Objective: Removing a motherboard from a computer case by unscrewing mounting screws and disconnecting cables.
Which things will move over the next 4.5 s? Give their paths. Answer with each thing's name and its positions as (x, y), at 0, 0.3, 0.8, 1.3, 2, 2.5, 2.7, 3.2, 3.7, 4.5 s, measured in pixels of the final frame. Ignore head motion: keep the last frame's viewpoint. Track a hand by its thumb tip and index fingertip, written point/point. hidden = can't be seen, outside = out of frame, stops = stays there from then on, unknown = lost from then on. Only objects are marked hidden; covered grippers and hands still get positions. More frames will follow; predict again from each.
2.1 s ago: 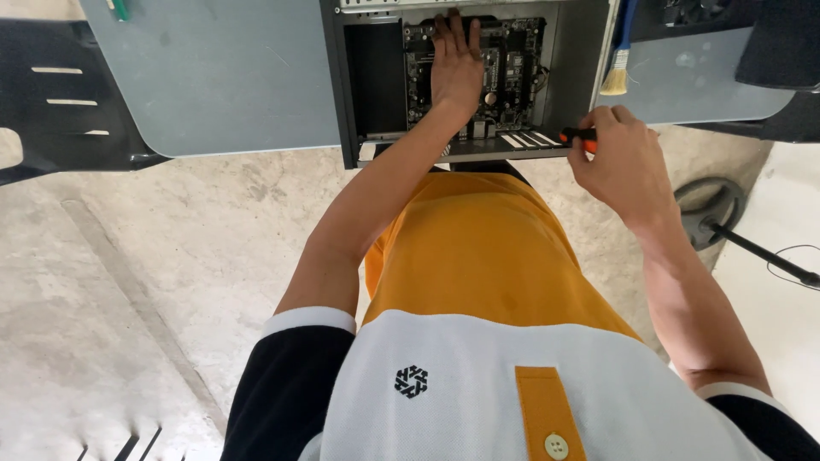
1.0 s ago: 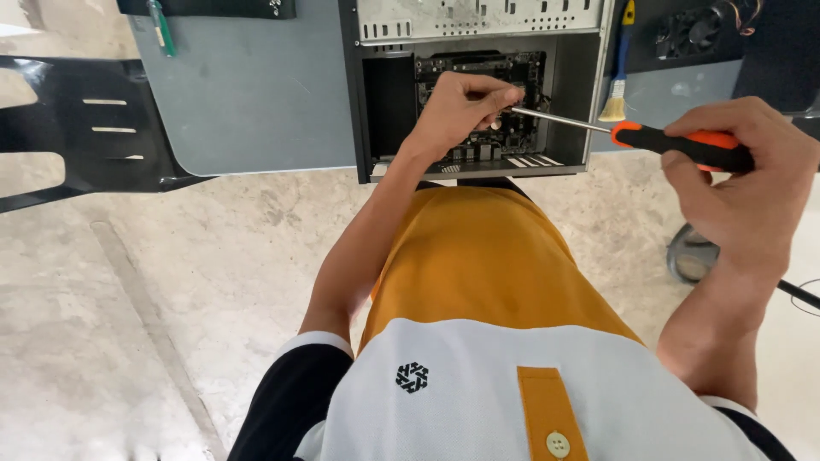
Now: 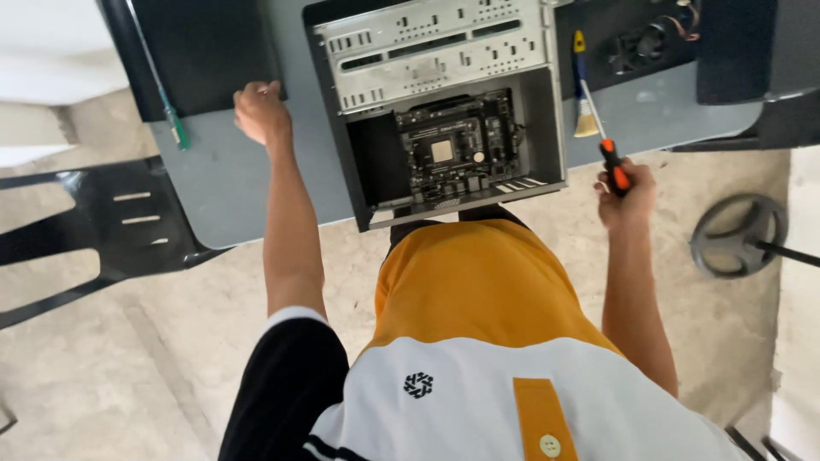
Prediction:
orange and black screwdriver: (609, 151) (556, 124) (552, 126) (549, 128) (549, 128) hidden hidden hidden hidden (566, 100)
left hand: (272, 79)/(266, 81) (295, 140)/(294, 126) (413, 148)/(403, 156) (412, 149)/(394, 154) (417, 142)/(402, 152) (416, 141)/(402, 151) (415, 144)/(405, 157) (414, 154)/(406, 167) (417, 152)/(403, 161) (472, 172)/(461, 94)
right hand: (625, 162)/(622, 161) (562, 130)/(568, 124) (552, 106)/(558, 102) (480, 125)/(494, 111) (493, 120)/(505, 101) (495, 126)/(505, 103) (491, 130)/(511, 93) (496, 134)/(501, 114) (484, 133)/(488, 115) (572, 118)/(584, 108)

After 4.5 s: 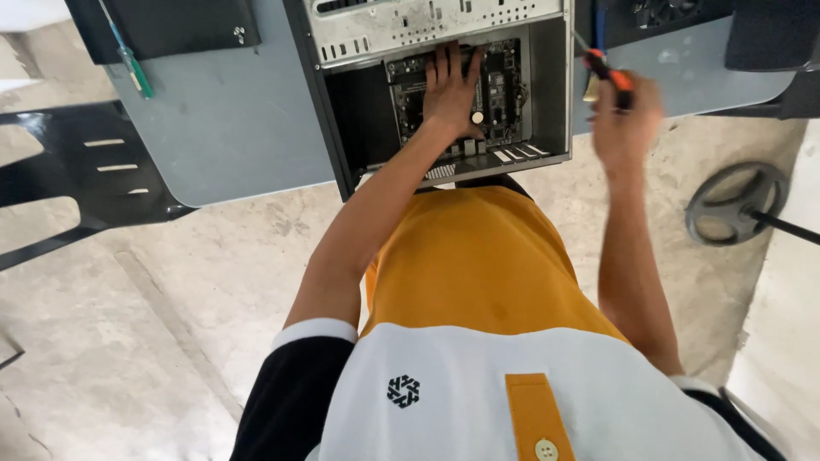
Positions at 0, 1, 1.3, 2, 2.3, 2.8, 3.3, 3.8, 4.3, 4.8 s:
orange and black screwdriver: (600, 65) (528, 142) (526, 142) (525, 145) (523, 146) (538, 140) (531, 148) (530, 149) (525, 151) (532, 143)
right hand: (603, 86)/(619, 74) (534, 124)/(549, 130) (534, 125)/(547, 131) (530, 131)/(544, 134) (528, 132)/(543, 134) (555, 119)/(572, 140) (549, 133)/(565, 147) (548, 137)/(562, 151) (535, 143)/(549, 144) (533, 135)/(562, 145)

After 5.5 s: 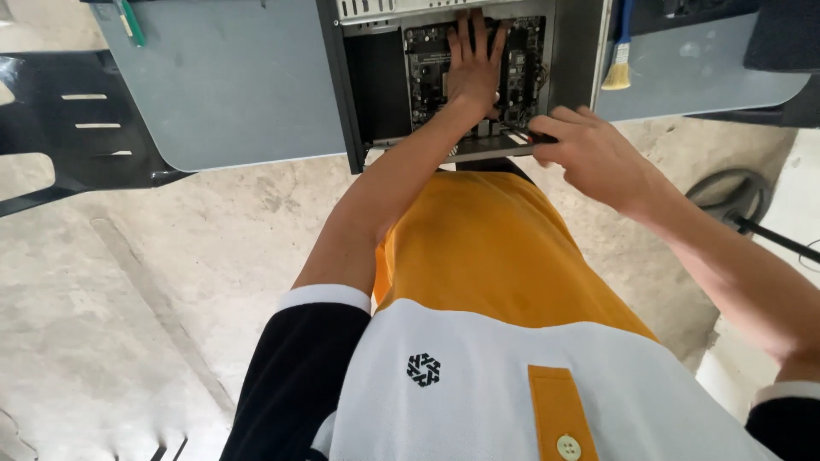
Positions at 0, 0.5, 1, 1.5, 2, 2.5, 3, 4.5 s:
orange and black screwdriver: (536, 133) (535, 131) (543, 126) (541, 126) (541, 131) (549, 132) (551, 126) (567, 109)
left hand: (494, 111)/(502, 21) (496, 111)/(504, 17) (494, 103)/(509, 12) (536, 109)/(543, 104) (554, 121)/(550, 114) (536, 110)/(540, 109) (513, 117)/(540, 110) (515, 105)/(540, 96)
right hand: (575, 148)/(539, 155) (574, 145)/(548, 160) (562, 141)/(553, 153) (552, 142)/(547, 145) (558, 144)/(551, 149) (582, 153)/(549, 162) (581, 146)/(550, 149) (564, 120)/(587, 79)

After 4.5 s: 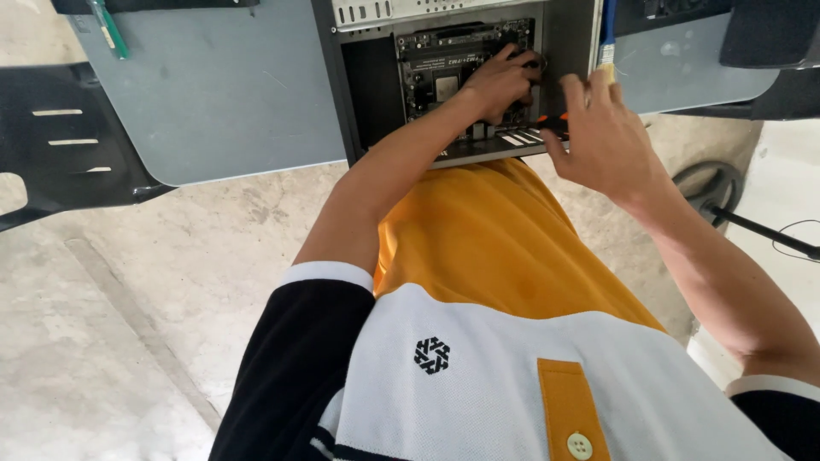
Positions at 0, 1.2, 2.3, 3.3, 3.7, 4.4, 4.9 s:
orange and black screwdriver: (547, 122) (535, 132) (536, 141) (585, 115) (710, 65) hidden hidden
left hand: (496, 115)/(519, 106) (490, 56)/(485, 17) (492, 56)/(486, 17) (490, 56)/(485, 19) (484, 52)/(479, 29) (477, 50)/(481, 19) (471, 45)/(469, 20)
right hand: (545, 132)/(565, 93) (579, 149)/(545, 152) (568, 156)/(540, 135) (610, 122)/(603, 103) (737, 95)/(734, 87) (565, 80)/(576, 70) (578, 100)/(583, 92)

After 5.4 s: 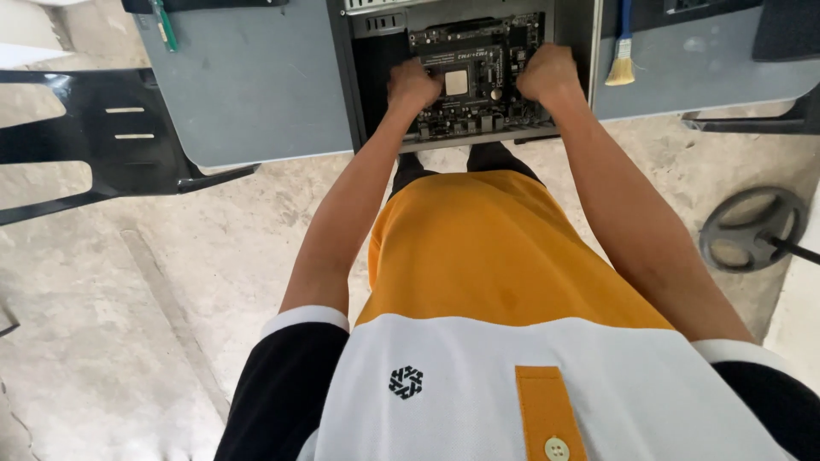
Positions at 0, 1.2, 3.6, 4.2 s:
open black computer case: (469, 38) (469, 38) (527, 124) (516, 156)
left hand: (446, 75)/(415, 75) (442, 91)/(428, 101) (633, 118)/(615, 94) (503, 236)/(490, 217)
right hand: (526, 76)/(535, 88) (514, 75)/(533, 56) (557, 158)/(560, 144) (504, 276)/(498, 251)

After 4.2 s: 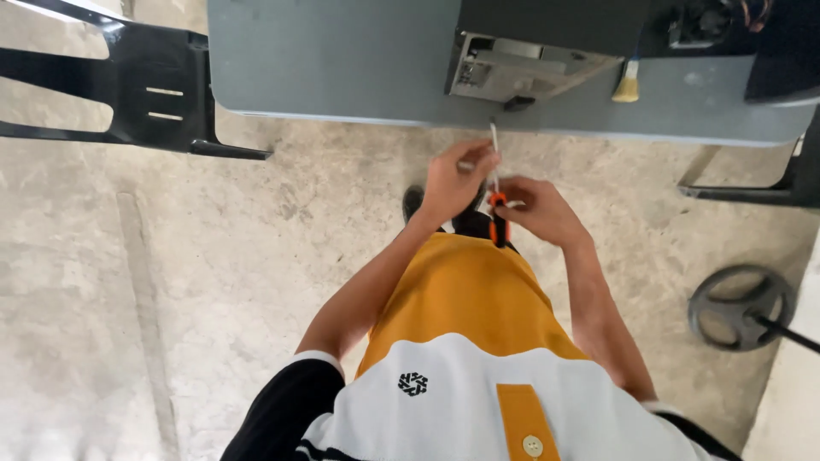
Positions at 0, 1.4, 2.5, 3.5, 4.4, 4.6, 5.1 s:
orange and black screwdriver: (497, 200) (426, 174) (426, 168) stops
left hand: (499, 156)/(490, 140) (431, 112)/(439, 113) (442, 104)/(445, 101) (438, 96)/(446, 102) stops
right hand: (494, 211)/(491, 186) (418, 180)/(419, 155) (404, 179)/(424, 159) (417, 166)/(414, 158) stops

